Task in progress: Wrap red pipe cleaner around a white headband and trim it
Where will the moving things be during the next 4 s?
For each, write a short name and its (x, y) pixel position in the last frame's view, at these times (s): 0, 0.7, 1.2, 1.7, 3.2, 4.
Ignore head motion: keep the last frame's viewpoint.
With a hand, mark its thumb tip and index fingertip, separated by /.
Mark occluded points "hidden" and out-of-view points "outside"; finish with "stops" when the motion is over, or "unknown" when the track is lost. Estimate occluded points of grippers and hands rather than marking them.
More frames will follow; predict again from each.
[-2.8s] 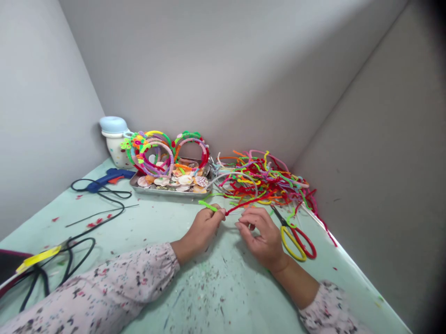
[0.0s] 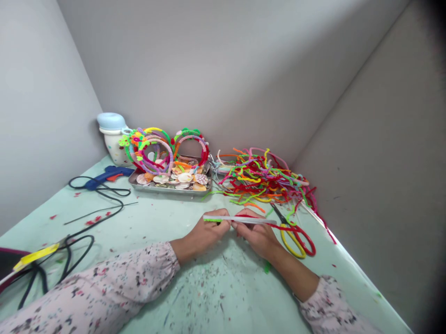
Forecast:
white headband with green-wrapped end: (256, 221) (258, 223) (258, 226) (258, 224) (256, 209) (257, 210)
red pipe cleaner: (261, 221) (258, 218) (258, 219) (259, 218) (261, 217) (257, 213)
left hand: (229, 224)/(230, 232) (228, 225)/(228, 231) (228, 223)/(229, 230) (228, 226)/(228, 231) (225, 217)/(222, 225) (229, 217)/(225, 225)
right hand: (234, 222)/(236, 228) (236, 225)/(236, 228) (237, 226)/(235, 226) (235, 226)/(235, 227) (236, 220)/(234, 217) (234, 222)/(231, 218)

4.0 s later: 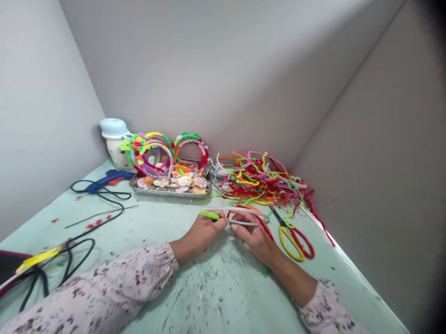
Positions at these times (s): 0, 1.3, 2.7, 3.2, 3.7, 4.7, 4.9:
white headband with green-wrapped end: (255, 212) (252, 217) (250, 222) (249, 223) (250, 219) stops
red pipe cleaner: (255, 215) (250, 203) (249, 202) (248, 203) (248, 199) (245, 219) (245, 222)
right hand: (233, 225)/(230, 220) (234, 225)/(231, 229) (236, 223)/(235, 233) (236, 224)/(234, 233) (235, 223)/(234, 218) (233, 223)/(229, 221) (233, 222)/(229, 224)

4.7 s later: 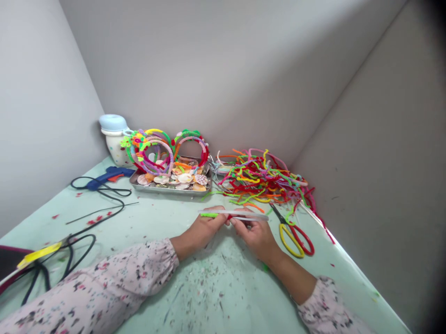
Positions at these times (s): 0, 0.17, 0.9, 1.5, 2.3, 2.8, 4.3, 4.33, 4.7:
white headband with green-wrapped end: (252, 215) (252, 215) (252, 216) (251, 216) (251, 215) (254, 210) (252, 208) (252, 205) (250, 196)
red pipe cleaner: (245, 216) (245, 219) (235, 220) (237, 227) (240, 234) (240, 235) (240, 231) (240, 231) (249, 232)
right hand: (233, 220)/(230, 218) (234, 219)/(230, 220) (238, 216)/(230, 219) (237, 215)/(232, 224) (238, 216)/(234, 227) (236, 215)/(232, 226) (241, 214)/(239, 209) (241, 214)/(240, 208) (256, 209)/(254, 199)

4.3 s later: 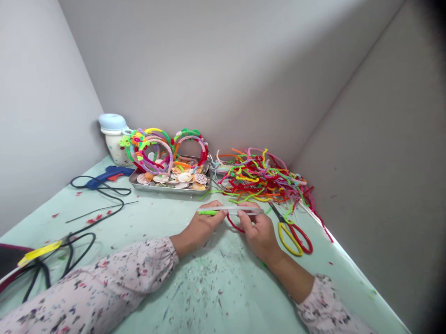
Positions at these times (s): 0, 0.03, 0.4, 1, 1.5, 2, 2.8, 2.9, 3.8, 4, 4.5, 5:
white headband with green-wrapped end: (251, 207) (251, 204) (249, 195) (243, 185) (255, 193) stops
red pipe cleaner: (239, 229) (239, 229) (248, 231) (255, 229) (253, 244) (254, 248) stops
left hand: (227, 211)/(225, 219) (227, 211)/(225, 219) (223, 209)/(223, 216) (224, 206)/(221, 216) (229, 211)/(224, 222) (227, 218)/(226, 225) (229, 217)/(226, 224) (228, 218)/(226, 225) stops
right hand: (240, 212)/(239, 208) (241, 212)/(239, 207) (255, 208)/(253, 198) (246, 207)/(242, 204) (238, 214)/(234, 216) (237, 216)/(233, 222) stops

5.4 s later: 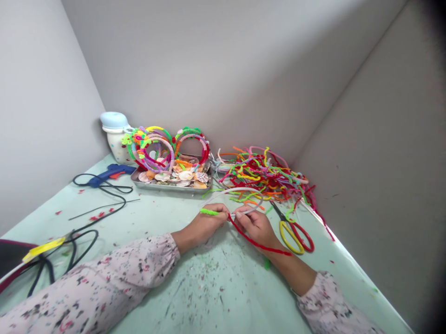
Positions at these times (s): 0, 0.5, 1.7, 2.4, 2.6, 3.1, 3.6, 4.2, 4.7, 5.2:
red pipe cleaner: (257, 245) (260, 234) (262, 237) (261, 227) (261, 226) (261, 223) stops
right hand: (238, 213)/(236, 220) (235, 219)/(232, 213) stops

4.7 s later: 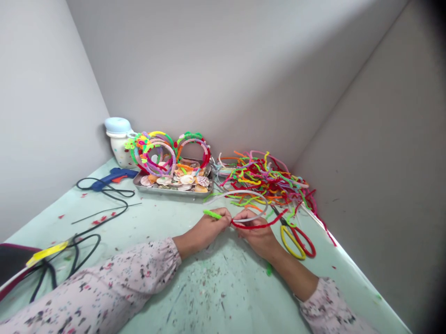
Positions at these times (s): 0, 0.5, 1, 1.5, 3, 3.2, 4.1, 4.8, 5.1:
white headband with green-wrapped end: (261, 197) (263, 202) (267, 201) (258, 205) (260, 204) (260, 207) (259, 209) (254, 221) (255, 214)
red pipe cleaner: (261, 227) (260, 228) (258, 227) (259, 227) (260, 238) (258, 232) (259, 222) (266, 227) (264, 222)

